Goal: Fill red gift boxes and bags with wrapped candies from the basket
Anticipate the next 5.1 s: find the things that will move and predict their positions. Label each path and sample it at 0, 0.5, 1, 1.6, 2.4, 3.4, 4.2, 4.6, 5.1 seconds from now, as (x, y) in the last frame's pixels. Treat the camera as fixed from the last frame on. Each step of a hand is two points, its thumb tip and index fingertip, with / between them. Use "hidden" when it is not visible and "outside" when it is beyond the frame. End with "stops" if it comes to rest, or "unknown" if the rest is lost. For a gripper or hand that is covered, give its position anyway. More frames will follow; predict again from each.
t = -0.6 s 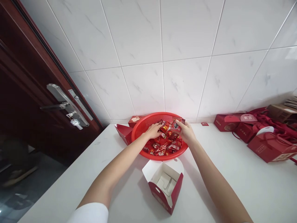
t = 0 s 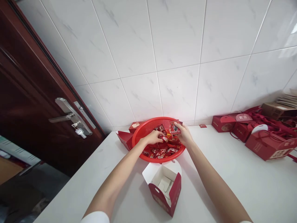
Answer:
small red gift box with round holes: (165, 189) (165, 189) (165, 189) (165, 189) (167, 190) (162, 198) (175, 202) (184, 211) (182, 215)
bunch of dark red wrapped candies: (175, 128) (175, 125) (172, 129) (176, 129) (175, 151) (164, 192) hidden hidden hidden
red candy with white round mark: (164, 138) (152, 131) (157, 131) (158, 140) (160, 186) hidden hidden hidden hidden
left hand: (162, 140)/(165, 137) (157, 131)/(158, 127) (158, 132)/(158, 127) (153, 139)/(159, 135) (158, 176)/(163, 174) (148, 208)/(158, 173) (167, 194)/(171, 188) (189, 201)/(185, 188) (181, 200)/(180, 184)
right hand: (173, 121)/(174, 123) (173, 119)/(171, 121) (166, 128)/(164, 127) (169, 127)/(169, 127) (164, 157)/(167, 155) (156, 176)/(156, 180) (191, 193)/(189, 193) (197, 190)/(195, 183) (190, 188)/(188, 187)

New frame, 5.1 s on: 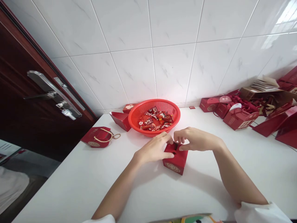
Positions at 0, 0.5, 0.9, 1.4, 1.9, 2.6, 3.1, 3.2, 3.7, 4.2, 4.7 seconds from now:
small red gift box with round holes: (175, 159) (176, 159) (179, 151) (207, 124) (216, 113) (217, 111) stops
red gift box with rounded slotted flaps: hidden hidden hidden (100, 159) (100, 159) (100, 159) (103, 159) (109, 158) (161, 155) (165, 156) (168, 156)
left hand: (173, 156)/(172, 147) (177, 159)/(177, 150) (183, 148)/(176, 147) (189, 158)/(186, 146) (185, 159)/(184, 147) (122, 120)/(122, 115) (106, 145)/(104, 141) (108, 144)/(107, 139) (155, 135)/(158, 137) (158, 145)/(158, 139) (160, 166)/(160, 144)
right hand: (181, 147)/(179, 147) (179, 151)/(179, 147) (176, 160)/(178, 150) (207, 123)/(209, 118) (214, 113)/(215, 110) (199, 114)/(198, 115) (173, 117)/(171, 118) (170, 120)/(167, 121) (167, 143)/(163, 146) (167, 144)/(176, 145) (181, 155)/(172, 139)

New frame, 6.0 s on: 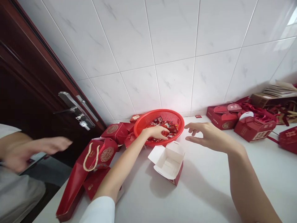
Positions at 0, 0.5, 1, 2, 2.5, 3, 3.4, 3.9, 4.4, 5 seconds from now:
bright red and gold wrapped candy: hidden hidden (161, 126) (163, 124) (172, 119) (174, 119) (174, 119) (173, 119) (174, 119) (172, 118)
left hand: (167, 139)/(170, 133) (161, 140)/(166, 137) (164, 127)/(165, 125) (160, 129)/(161, 124) (168, 141)/(172, 137) (167, 134)/(169, 135) (169, 141)/(171, 140) (167, 139)/(170, 136) (162, 125)/(164, 120) (166, 123)/(166, 115)
right hand: (186, 136)/(183, 132) (186, 136)/(184, 133) (182, 136)/(180, 135) (165, 122)/(165, 120) (172, 113)/(174, 115) (173, 115)/(175, 115) (173, 116)/(175, 114) (171, 115)/(176, 117) (171, 115)/(174, 116) (165, 119)/(169, 117)

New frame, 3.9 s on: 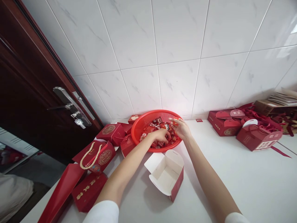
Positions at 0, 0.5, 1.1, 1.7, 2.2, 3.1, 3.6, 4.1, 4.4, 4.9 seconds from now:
bright red and gold wrapped candy: (174, 123) (175, 123) (173, 122) (170, 145) (165, 187) stops
dark red wrapped candy: hidden (166, 127) (163, 123) (158, 130) (150, 142) (155, 142) (164, 168) (163, 190) stops
red and white wrapped candy: hidden hidden (160, 121) (153, 132) (145, 141) (149, 141) (151, 148) (157, 145) (159, 148) (172, 189)
left hand: (166, 143)/(170, 141) (161, 129)/(165, 124) (166, 127)/(166, 118) (156, 133)/(155, 126) (149, 142)/(148, 131) (156, 142)/(153, 131) (152, 147)/(151, 135) (163, 146)/(161, 138) (155, 153)/(155, 148) (151, 164)/(156, 164)
right hand: (172, 119)/(177, 121) (172, 119)/(175, 120) (166, 123)/(170, 121) (157, 136)/(157, 125) (159, 148)/(153, 145) (157, 139)/(165, 142) (165, 160)/(168, 159) (159, 149)/(164, 147) (160, 150)/(163, 146) (171, 158)/(170, 155)

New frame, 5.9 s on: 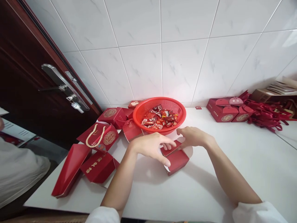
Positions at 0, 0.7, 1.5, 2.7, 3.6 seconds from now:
red gift box with rounded slotted flaps: (175, 157) (178, 156) (182, 150) (249, 121) hidden
left hand: (170, 165)/(176, 148) (174, 156)/(175, 146) (185, 149)/(179, 139) (181, 141)/(180, 135) (169, 137)/(170, 131)
right hand: (178, 149)/(179, 138) (185, 150)/(187, 149) (183, 149)/(185, 145) (244, 116)/(248, 112) unknown

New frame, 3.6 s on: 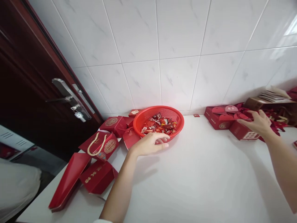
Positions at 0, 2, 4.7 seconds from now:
red gift bag with gold emblem and rope handle: (101, 146) (156, 174) (173, 160)
left hand: (167, 144)/(169, 139) (167, 172)/(162, 154) (159, 162)/(165, 158)

